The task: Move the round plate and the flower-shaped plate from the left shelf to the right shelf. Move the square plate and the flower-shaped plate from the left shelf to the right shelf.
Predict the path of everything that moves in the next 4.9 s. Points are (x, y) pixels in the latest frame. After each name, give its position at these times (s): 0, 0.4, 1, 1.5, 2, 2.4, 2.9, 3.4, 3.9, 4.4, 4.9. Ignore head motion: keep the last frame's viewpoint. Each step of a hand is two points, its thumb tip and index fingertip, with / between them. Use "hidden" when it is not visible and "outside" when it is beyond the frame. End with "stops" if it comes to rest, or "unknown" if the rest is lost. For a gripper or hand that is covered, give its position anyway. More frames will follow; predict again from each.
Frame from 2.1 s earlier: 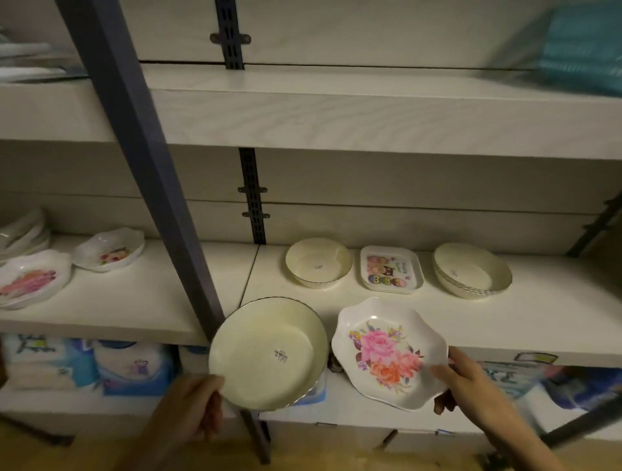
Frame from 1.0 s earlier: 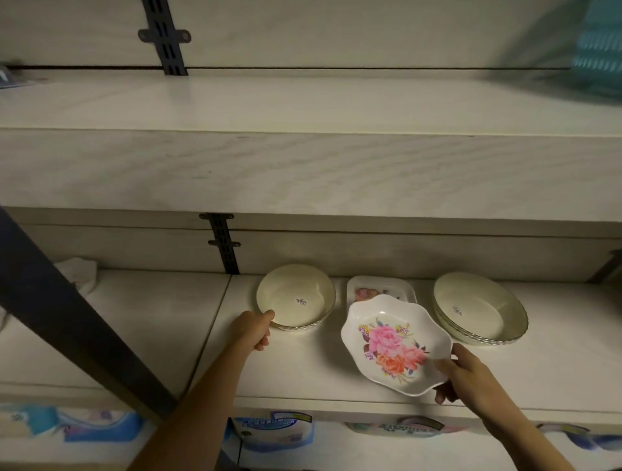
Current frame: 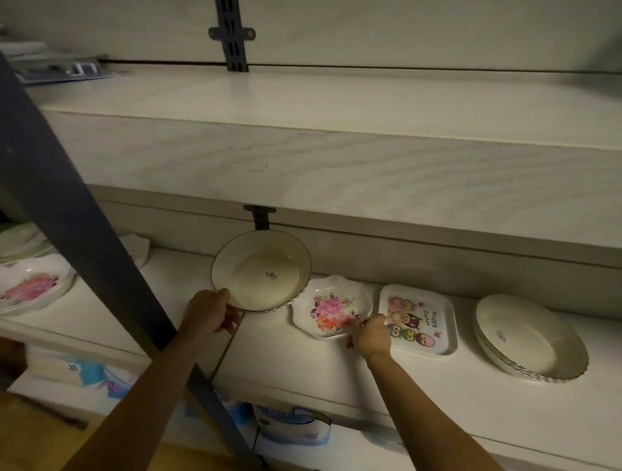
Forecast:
cream round plate: (261, 270) (275, 270) (437, 296) (518, 318) (532, 330) stops
cream round plate: (262, 274) (276, 273) (450, 302) (540, 327) (554, 339) hidden hidden hidden hidden hidden hidden
left hand: (226, 294)/(238, 312) (241, 294)/(252, 310) (404, 309)/(416, 331) (494, 333)/(510, 352) (503, 328)/(506, 360) (406, 359)/(393, 374) outside outside outside outside outside
right hand: (351, 318)/(364, 322) (351, 319)/(359, 324) (534, 388)/(530, 394) outside outside/(619, 415) (513, 399)/(512, 411) (307, 431)/(303, 441) (59, 443)/(54, 455) (19, 333)/(15, 342) (36, 294)/(41, 296) (31, 286)/(55, 300)

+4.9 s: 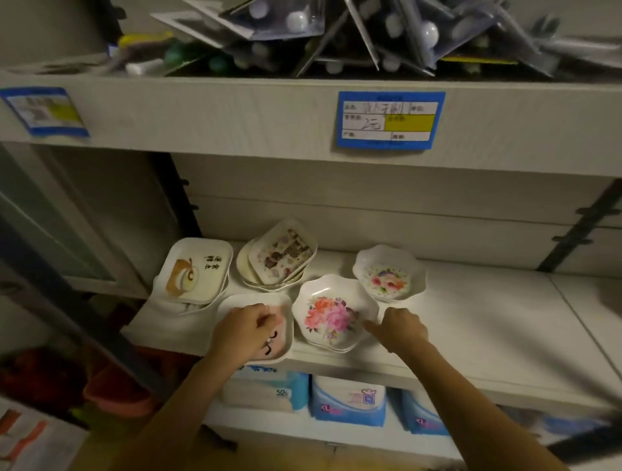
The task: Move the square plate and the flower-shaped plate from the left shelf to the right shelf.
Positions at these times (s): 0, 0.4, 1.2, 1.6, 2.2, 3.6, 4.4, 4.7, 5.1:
square plates with pink cartoon dogs: (256, 326) (256, 328) (253, 329) (247, 328) (330, 335) outside outside outside outside
flower-shaped plate with pink peonies: (334, 312) (335, 310) (363, 302) (382, 314) (503, 363) outside outside outside outside
left hand: (276, 310)/(271, 317) (254, 314)/(254, 307) (220, 329)/(220, 337) (212, 329)/(217, 335) (292, 333)/(293, 330) outside unknown
right hand: (363, 315)/(383, 329) (374, 317)/(383, 316) (405, 316)/(409, 339) (427, 336)/(429, 359) (558, 393)/(567, 427) outside outside outside outside

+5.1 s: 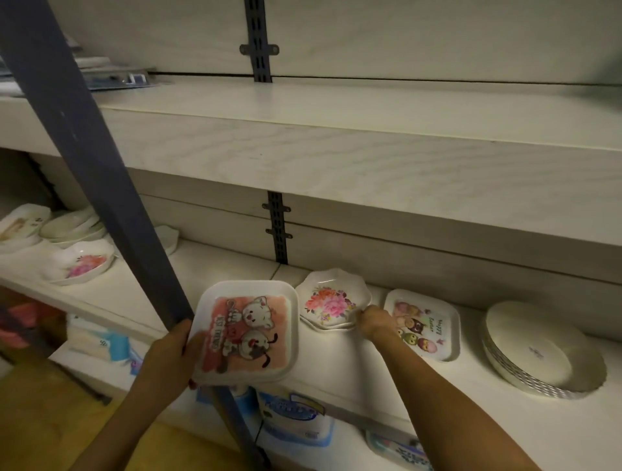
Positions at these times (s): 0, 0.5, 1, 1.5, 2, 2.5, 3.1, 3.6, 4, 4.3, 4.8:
square plates with pink cartoon dogs: (245, 332) (292, 319) (403, 321) (414, 321) (418, 323) (428, 318) stops
left hand: (210, 338)/(205, 337) (255, 315)/(253, 325) (374, 306)/(372, 304) (391, 303)/(387, 307) (396, 305)/(388, 298) (276, 380)/(271, 388) outside outside outside outside (1, 217)/(8, 221)
right hand: (358, 311)/(366, 317) (373, 318)/(378, 338) (505, 383)/(509, 421) (539, 393)/(549, 438) (513, 382)/(523, 427) (353, 372)/(365, 393) (98, 401)/(115, 410) (69, 307)/(81, 316) (71, 259)/(88, 267) (75, 258)/(105, 271) (85, 267)/(93, 270)

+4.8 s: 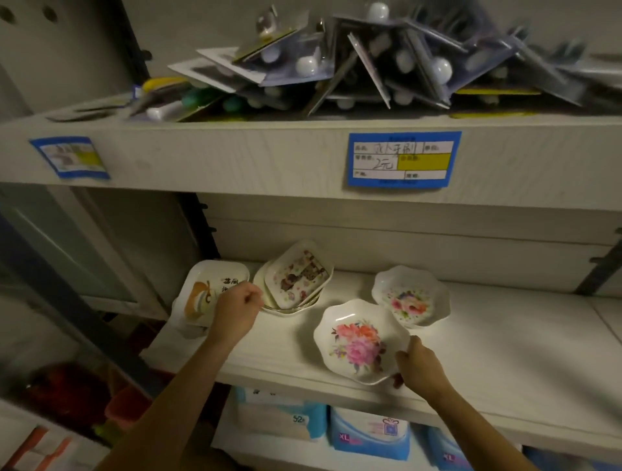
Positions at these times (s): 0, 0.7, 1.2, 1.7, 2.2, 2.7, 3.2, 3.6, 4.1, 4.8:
square plates with cartoon giraffe: (298, 275) (298, 274) (313, 276) (380, 330) (569, 454) outside outside outside outside outside
flower-shaped plate with pink peonies: (362, 342) (423, 360) (431, 352) (547, 401) outside outside outside outside outside outside
left hand: (256, 295)/(265, 298) (289, 291)/(276, 296) (280, 265)/(285, 264) (340, 316)/(354, 307) (531, 434)/(570, 442) outside outside outside outside outside
right hand: (394, 347)/(398, 349) (469, 370)/(466, 371) (477, 366)/(472, 364) (614, 431)/(612, 433) outside outside outside outside outside outside

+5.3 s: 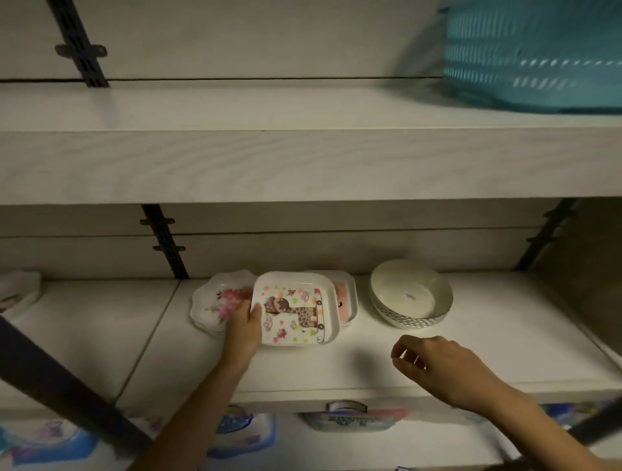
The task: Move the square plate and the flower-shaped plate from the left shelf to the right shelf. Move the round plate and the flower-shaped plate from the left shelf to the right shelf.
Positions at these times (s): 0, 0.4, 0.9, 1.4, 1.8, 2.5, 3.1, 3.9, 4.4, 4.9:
square plates with cartoon giraffe: (294, 309) (317, 296) (323, 297) stops
flower-shaped plate with multicolored bouquet: (17, 293) (17, 293) (17, 293) (17, 293) (17, 293) (17, 293) (17, 293) (15, 299) outside outside
left hand: (257, 301)/(265, 297) (285, 286)/(285, 291) (295, 289)/(290, 282) (221, 393)/(215, 395) outside outside outside outside outside outside
right hand: (390, 353)/(387, 352) (410, 343)/(405, 344) (401, 334)/(397, 335) (317, 356)/(312, 352) (176, 406)/(178, 396) outside outside outside/(0, 328) outside outside

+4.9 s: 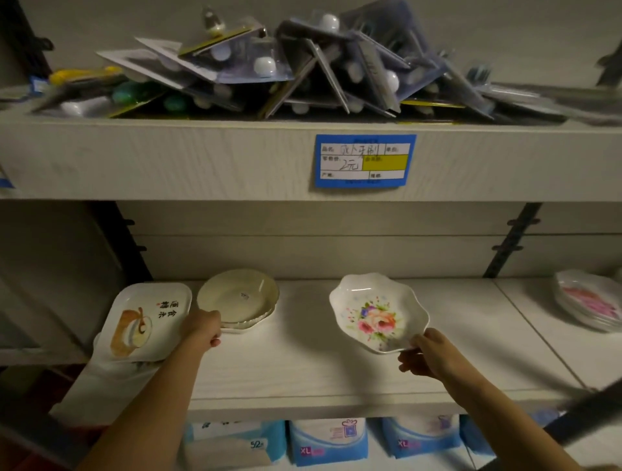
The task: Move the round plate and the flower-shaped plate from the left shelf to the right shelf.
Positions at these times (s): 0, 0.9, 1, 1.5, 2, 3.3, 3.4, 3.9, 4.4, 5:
cream round plate: (238, 297) (328, 331) (344, 338) (506, 402) outside outside outside outside outside outside
flower-shaped plate with multicolored bouquet: (379, 313) (454, 357) (482, 365) outside outside outside outside (616, 292) stops
left hand: (213, 321)/(218, 327) (292, 350)/(298, 338) (309, 357)/(317, 342) (482, 425)/(493, 408) outside outside outside outside outside outside
right hand: (410, 333)/(405, 338) (502, 388)/(491, 379) (536, 399)/(522, 388) outside outside outside outside outside outside outside

